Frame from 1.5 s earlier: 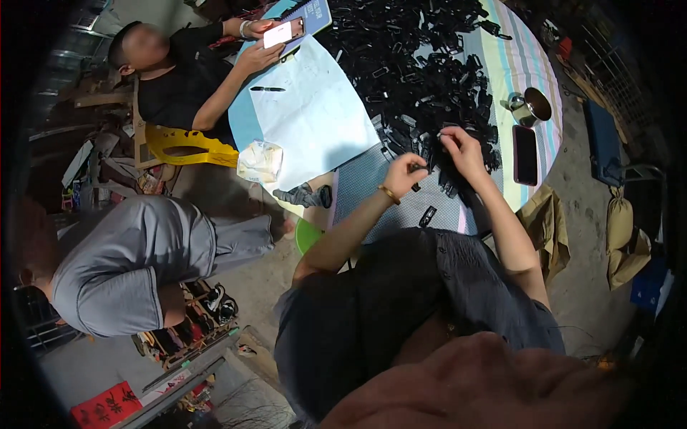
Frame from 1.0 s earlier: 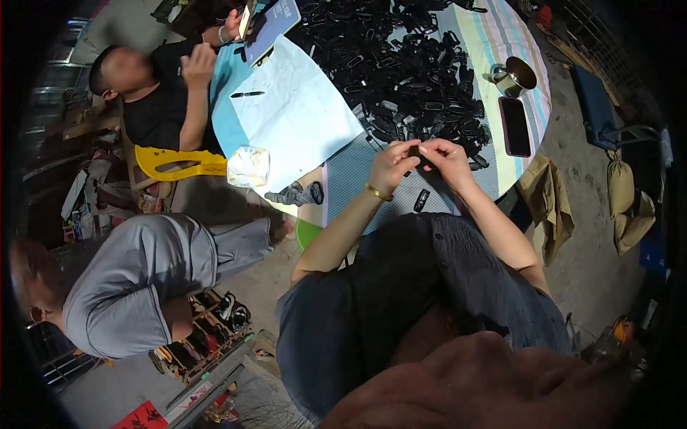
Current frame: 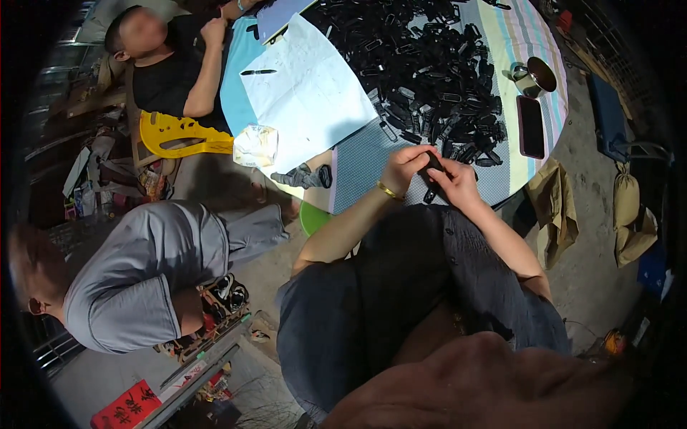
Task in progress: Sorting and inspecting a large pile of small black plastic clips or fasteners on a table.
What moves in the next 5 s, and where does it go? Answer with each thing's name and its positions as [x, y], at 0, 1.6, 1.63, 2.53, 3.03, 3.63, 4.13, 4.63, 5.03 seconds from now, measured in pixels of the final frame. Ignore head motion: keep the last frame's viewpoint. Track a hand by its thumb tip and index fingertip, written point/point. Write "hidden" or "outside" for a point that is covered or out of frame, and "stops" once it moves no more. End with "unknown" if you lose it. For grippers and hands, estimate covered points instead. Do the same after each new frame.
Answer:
black plastic clip: hidden [423, 148] [423, 149] [438, 145] [437, 155] [446, 186] [478, 185] hidden hidden
left hand: [423, 157]/[433, 152] [418, 144]/[427, 138] [419, 144]/[428, 138] [432, 151]/[433, 138] [428, 153]/[430, 140] [438, 182]/[446, 176] [407, 147]/[411, 136] [423, 153]/[423, 136] [425, 146]/[429, 136]
right hand: [429, 171]/[432, 165] [442, 102]/[442, 90] [441, 104]/[440, 89] [441, 156]/[443, 140] [431, 164]/[437, 157] [444, 197]/[448, 191] [475, 189]/[480, 184] [451, 100]/[449, 96] [442, 117]/[442, 102]

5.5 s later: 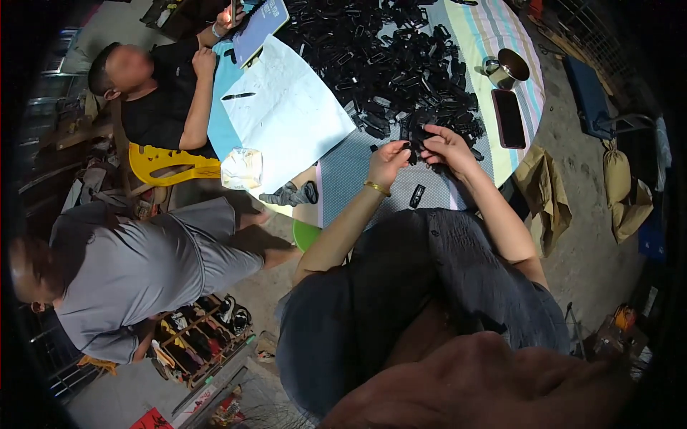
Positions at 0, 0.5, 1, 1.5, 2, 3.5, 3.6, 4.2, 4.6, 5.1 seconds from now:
black plastic clip: [410, 150] [414, 149] [417, 154] [444, 190] hidden hidden hidden hidden hidden hidden
black plastic clip: hidden hidden hidden hidden hidden [415, 163] [420, 159] [419, 152] [416, 171] [464, 202]
left hand: [406, 151]/[406, 142] [405, 153]/[407, 141] [407, 154]/[413, 143] [426, 183]/[431, 173] [401, 143]/[396, 134] [414, 175]/[414, 162] [414, 169]/[414, 157] [412, 157]/[415, 145] [408, 167]/[416, 161] [400, 173]/[398, 166]
right hand: [424, 144]/[421, 132] [418, 159]/[417, 144] [414, 164]/[418, 153] [448, 202]/[453, 194] [465, 193]/[467, 191] [435, 148]/[432, 137] [435, 149]/[431, 138] [423, 157]/[420, 154] [412, 182]/[412, 180] [465, 213]/[472, 205]

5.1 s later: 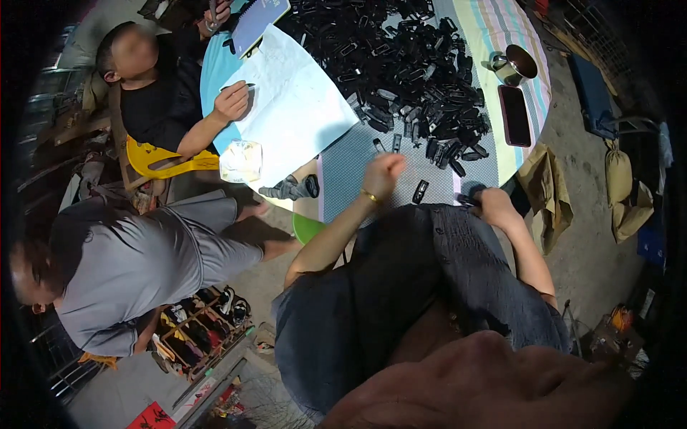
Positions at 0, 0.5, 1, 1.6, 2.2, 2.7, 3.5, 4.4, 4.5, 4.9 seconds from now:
black plastic clip: hidden [398, 138] [401, 142] [422, 158] [424, 159] [459, 191] hidden hidden hidden hidden
black plastic oval frame: [379, 147] [379, 147] [379, 147] [379, 147] [379, 147] [379, 147] [379, 147] [403, 168] [409, 170] [416, 174]
left hand: [403, 168]/[401, 161] [402, 146]/[395, 132] [403, 147]/[403, 138] [418, 161]/[420, 149] [413, 155]/[421, 148] [417, 190]/[406, 181] [451, 219]/[462, 216] [405, 172]/[401, 157] [410, 177]/[405, 163] [390, 146]/[393, 129]
right hand: [468, 210]/[475, 202] [432, 150]/[441, 147] [426, 132]/[423, 118] [430, 155]/[424, 155] [418, 169]/[420, 168] [462, 200]/[465, 186] [483, 212]/[485, 202] [419, 175]/[418, 167] [414, 176]/[413, 165] [419, 181]/[415, 168]

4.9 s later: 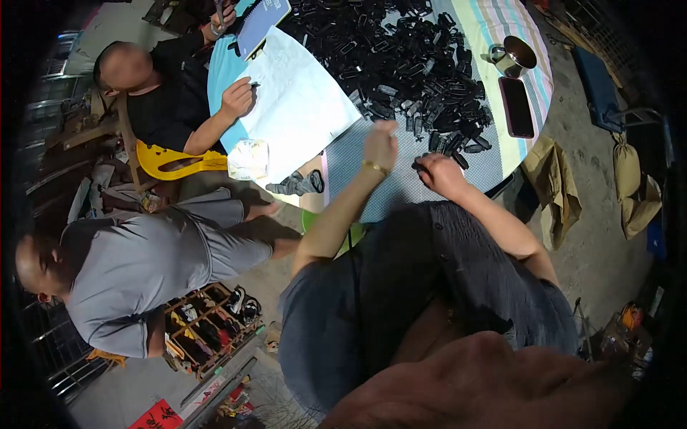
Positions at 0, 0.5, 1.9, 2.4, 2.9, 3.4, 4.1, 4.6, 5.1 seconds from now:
black plastic clip: hidden [437, 144] [435, 149] [442, 170] [491, 202] hidden hidden hidden hidden
left hand: [393, 141]/[396, 124] [403, 131]/[405, 121] [427, 153]/[432, 144] [433, 167]/[442, 163] [421, 248]/[444, 244] [367, 208]/[374, 192] [392, 250]/[405, 236] [393, 219]/[395, 199] [409, 197]/[413, 174]
right hand: [423, 174]/[419, 162] [437, 157]/[435, 139] [435, 153]/[440, 154] [438, 182]/[438, 180] [491, 209]/[496, 204] [487, 207]/[488, 196] [430, 218]/[422, 208] [539, 260]/[547, 253] [479, 196]/[477, 189]

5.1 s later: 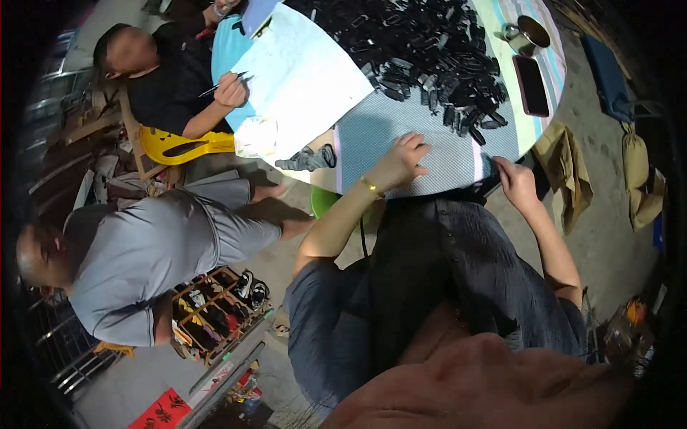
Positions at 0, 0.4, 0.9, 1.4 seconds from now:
left hand: [424, 171]/[429, 147] [312, 160]/[310, 163] [430, 203]/[447, 184] [440, 245]/[462, 240]
right hand: [495, 171]/[493, 164] [495, 175]/[492, 167] [472, 155]/[470, 149] [491, 148]/[487, 139]

